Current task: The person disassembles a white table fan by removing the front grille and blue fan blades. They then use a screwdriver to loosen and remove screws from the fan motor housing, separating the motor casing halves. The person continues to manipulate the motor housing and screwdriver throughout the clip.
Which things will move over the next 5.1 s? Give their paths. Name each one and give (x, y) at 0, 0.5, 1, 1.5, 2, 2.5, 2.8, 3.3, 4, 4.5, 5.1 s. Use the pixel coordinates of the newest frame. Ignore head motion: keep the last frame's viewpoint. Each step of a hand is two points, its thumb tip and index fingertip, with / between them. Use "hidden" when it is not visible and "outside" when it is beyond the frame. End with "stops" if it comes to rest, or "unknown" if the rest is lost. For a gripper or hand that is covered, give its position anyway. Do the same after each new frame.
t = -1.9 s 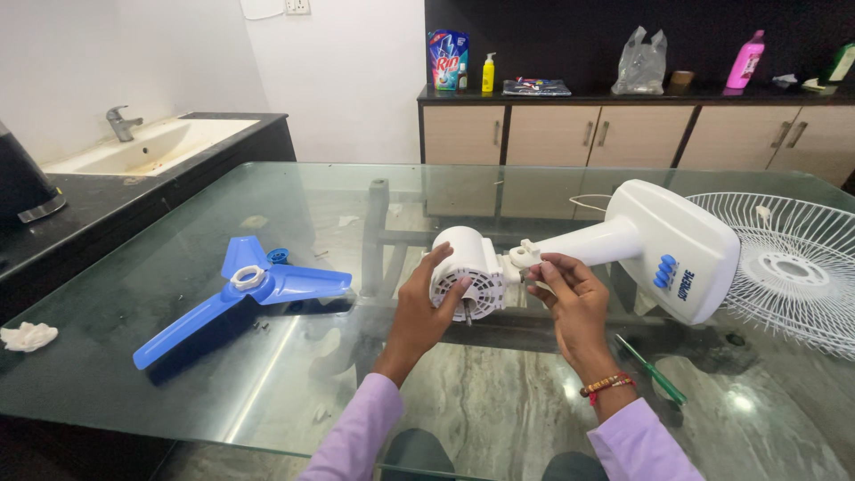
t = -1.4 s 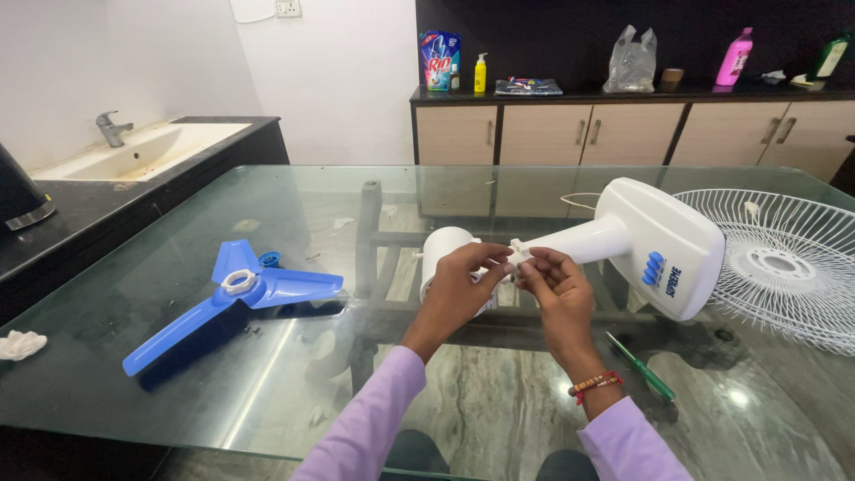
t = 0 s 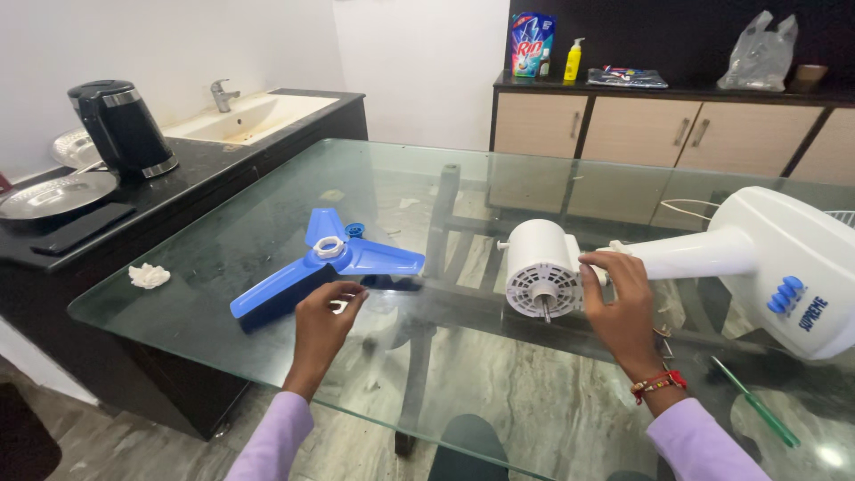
white table fan body with motor housing: (688, 255) (688, 255) (688, 255) (688, 255) (688, 255) (688, 255) (682, 248) (681, 245) (679, 243) (682, 237) (675, 235)
small white plastic fastener: (363, 289) (343, 293) (347, 291) (418, 272) stops
left hand: (365, 295)/(360, 287) (345, 304)/(339, 300) (349, 298)/(342, 293) (340, 283)/(331, 285) (357, 266)/(348, 261) (496, 256)/(476, 229) (528, 254)/(507, 219) (529, 263)/(518, 221) (537, 237)/(516, 220) (538, 235)/(522, 205) (552, 300)/(548, 216)
right hand: (582, 270)/(585, 259) (587, 278)/(587, 268) (587, 277)/(587, 267) (590, 278)/(589, 267) (604, 269)/(603, 261) (606, 265)/(607, 257) (607, 265)/(609, 257) (566, 286)/(582, 247) (545, 322)/(577, 236) (545, 293)/(579, 222) (558, 298)/(577, 222)

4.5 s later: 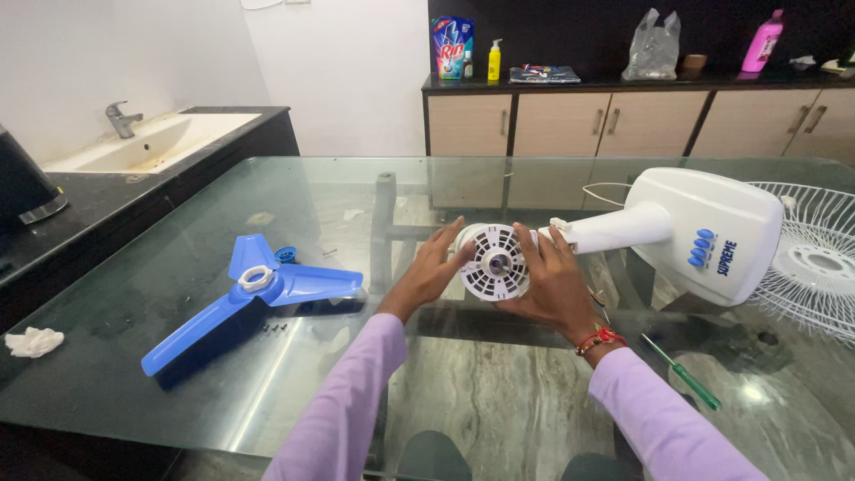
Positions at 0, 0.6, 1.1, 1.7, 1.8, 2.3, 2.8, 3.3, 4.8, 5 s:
white table fan body with motor housing: (616, 230) (609, 229) (613, 235) (614, 234) (611, 235) (606, 236) (605, 238) (600, 236) stops
green-handled screwdriver: (681, 371) (681, 371) (681, 371) (687, 345) (675, 330) (554, 290) (550, 300) (529, 313) hidden hidden
left hand: (479, 244)/(461, 213) (501, 309)/(486, 224) (503, 312)/(490, 226) (502, 318)/(487, 231) stops
right hand: (494, 301)/(518, 225) (507, 306)/(516, 226) (645, 347)/(660, 315) (671, 344)/(676, 333) (664, 334)/(666, 321) (538, 281)/(542, 265) (541, 303)/(546, 278) (527, 323)/(532, 301) (512, 303)/(512, 296) (510, 288)/(500, 272)

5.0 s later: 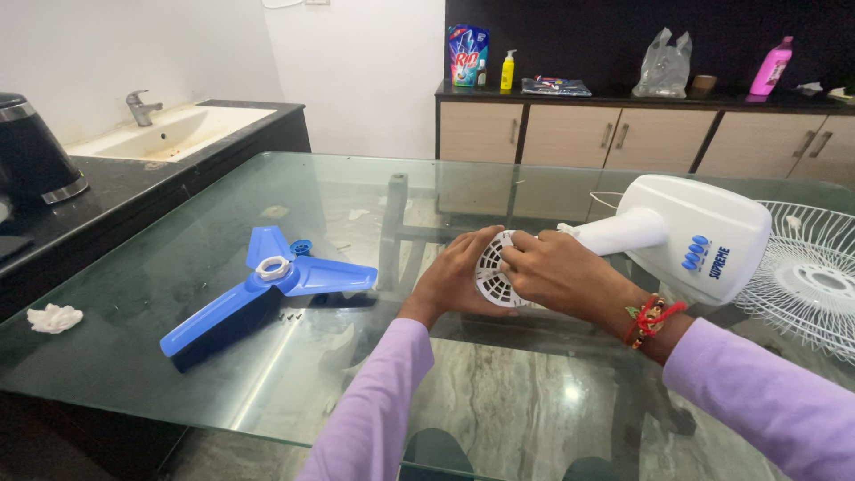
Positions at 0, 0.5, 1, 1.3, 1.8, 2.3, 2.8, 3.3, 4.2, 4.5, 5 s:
white table fan body with motor housing: (612, 235) (611, 233) (616, 234) (617, 235) (612, 235) (615, 233) (615, 233) (614, 233) (612, 234) (606, 229) (599, 221)
green-handled screwdriver: hidden (537, 289) (534, 297) (526, 284) (523, 276) (532, 294) (528, 292) (520, 283) (525, 291) (533, 297) (568, 315)
right hand: (526, 281)/(517, 265) (525, 293)/(532, 287) (518, 294)/(523, 294) (522, 303)/(524, 303) (531, 294)/(516, 276) (519, 292)/(526, 292) (516, 295)/(522, 289) (513, 292)/(525, 294) (513, 294)/(520, 287) (526, 304)/(532, 294) (566, 320)/(560, 308)

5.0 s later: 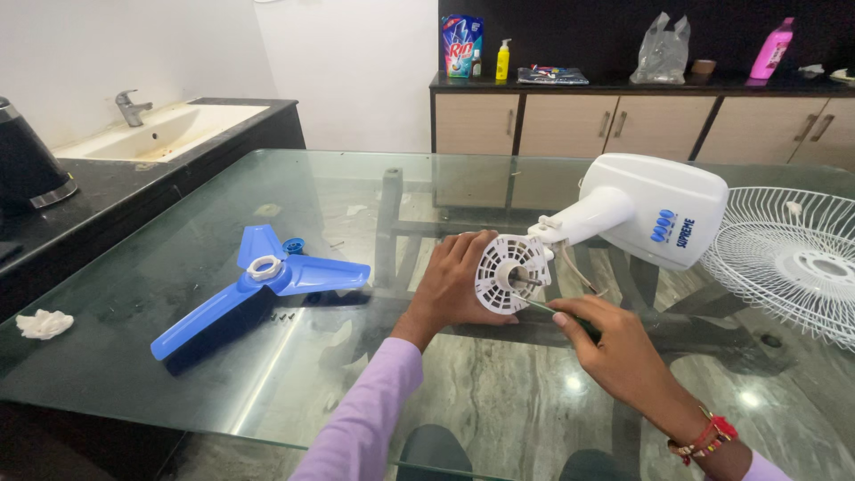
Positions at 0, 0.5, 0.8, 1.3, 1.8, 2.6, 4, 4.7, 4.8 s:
green-handled screwdriver: (558, 314) (550, 301) (548, 304) (545, 303) (521, 291) (556, 299) (515, 285) (546, 307) (543, 307)
right hand: (557, 319)/(551, 307) (542, 310)/(546, 296) (537, 312)/(539, 296) (536, 310)/(540, 295) (532, 311)/(520, 289) (551, 305)/(554, 290) (531, 298)/(508, 279) (538, 313)/(542, 295) (536, 314)/(538, 294)

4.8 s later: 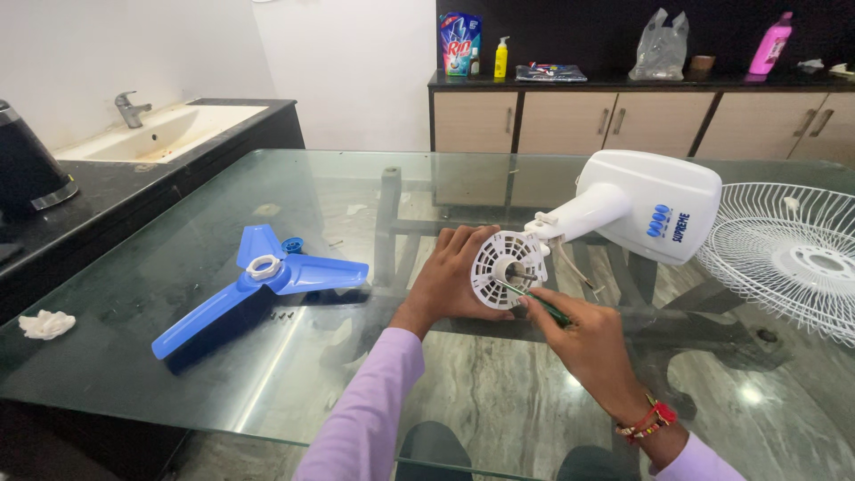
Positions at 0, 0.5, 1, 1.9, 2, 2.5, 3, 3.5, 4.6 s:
green-handled screwdriver: (538, 302) (536, 299) (517, 281) (535, 299) (535, 300) (521, 282) (542, 299) (544, 301) (524, 290)
right hand: (531, 309)/(533, 290) (524, 305)/(525, 297) (536, 304)/(510, 280) (523, 302)/(525, 295) (522, 302)/(525, 296) (538, 303)/(516, 280) (531, 302)/(534, 289) (532, 295)/(528, 299) (518, 300)/(525, 290)

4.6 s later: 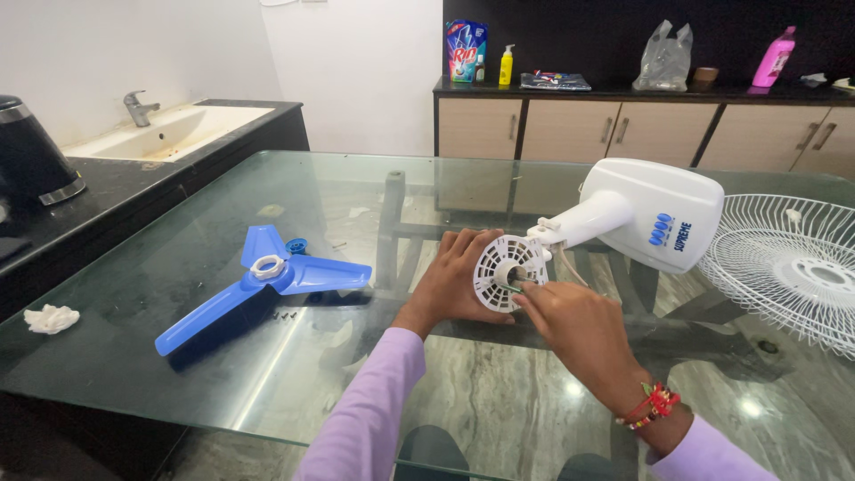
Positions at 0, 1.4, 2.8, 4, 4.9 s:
green-handled screwdriver: (526, 294) (539, 310) (545, 305) (535, 303) (524, 287)

